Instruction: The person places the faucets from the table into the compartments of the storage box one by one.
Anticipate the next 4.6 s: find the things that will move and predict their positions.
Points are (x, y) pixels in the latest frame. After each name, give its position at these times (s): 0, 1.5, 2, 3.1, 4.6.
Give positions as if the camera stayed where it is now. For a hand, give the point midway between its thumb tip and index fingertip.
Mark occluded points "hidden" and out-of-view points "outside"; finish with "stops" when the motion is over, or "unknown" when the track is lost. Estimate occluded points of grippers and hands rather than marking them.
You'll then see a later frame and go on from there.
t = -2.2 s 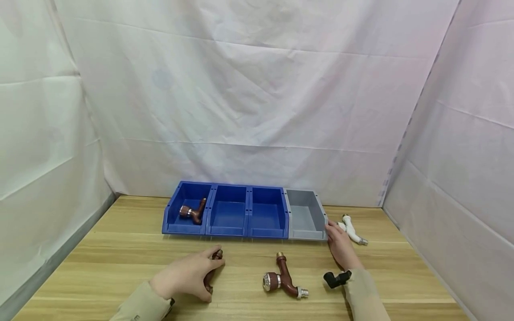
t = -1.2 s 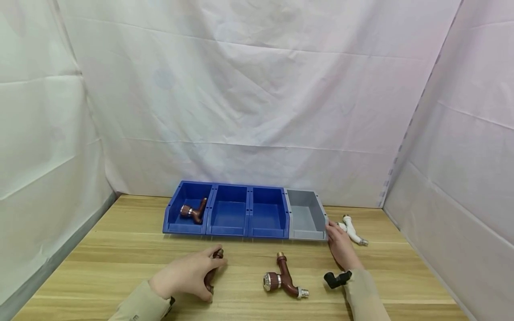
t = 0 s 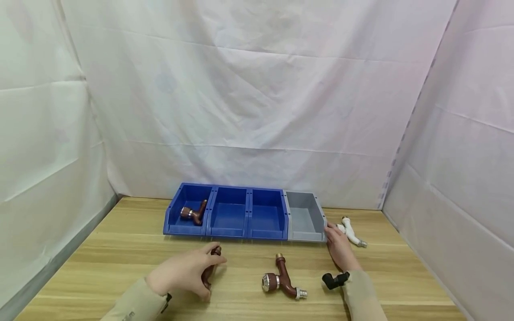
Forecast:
brown faucet with chrome knob: (207, 271) (207, 265) (207, 263) (210, 256) (213, 250)
left hand: (217, 282) (217, 275) (215, 275) (215, 272) (219, 265)

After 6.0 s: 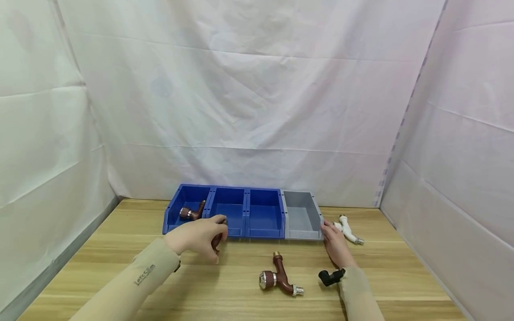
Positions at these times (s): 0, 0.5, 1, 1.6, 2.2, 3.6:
brown faucet with chrome knob: (214, 242) (216, 242) (218, 240) (220, 238) (222, 235) (222, 230)
left hand: (218, 254) (220, 254) (222, 254) (224, 252) (226, 248) (228, 244)

